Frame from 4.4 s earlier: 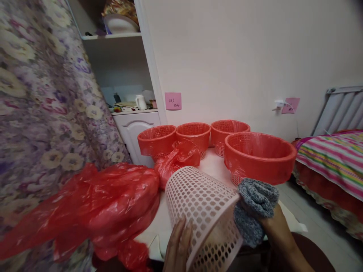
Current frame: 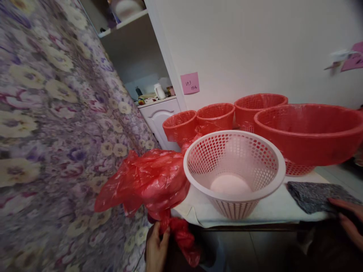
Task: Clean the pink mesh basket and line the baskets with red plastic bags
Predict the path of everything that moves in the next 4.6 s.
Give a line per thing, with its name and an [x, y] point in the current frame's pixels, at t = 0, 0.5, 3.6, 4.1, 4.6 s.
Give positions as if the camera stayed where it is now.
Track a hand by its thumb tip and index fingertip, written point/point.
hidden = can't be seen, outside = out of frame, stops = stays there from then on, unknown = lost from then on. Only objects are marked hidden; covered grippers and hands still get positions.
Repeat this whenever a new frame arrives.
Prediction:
red plastic bag: [177, 237] [172, 245] hidden [281, 248] outside
right hand: [336, 217]/[329, 204] [281, 238]/[274, 225] unknown

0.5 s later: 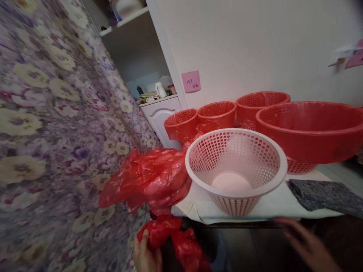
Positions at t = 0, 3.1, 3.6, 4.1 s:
red plastic bag: [175, 240] hidden [282, 243] outside

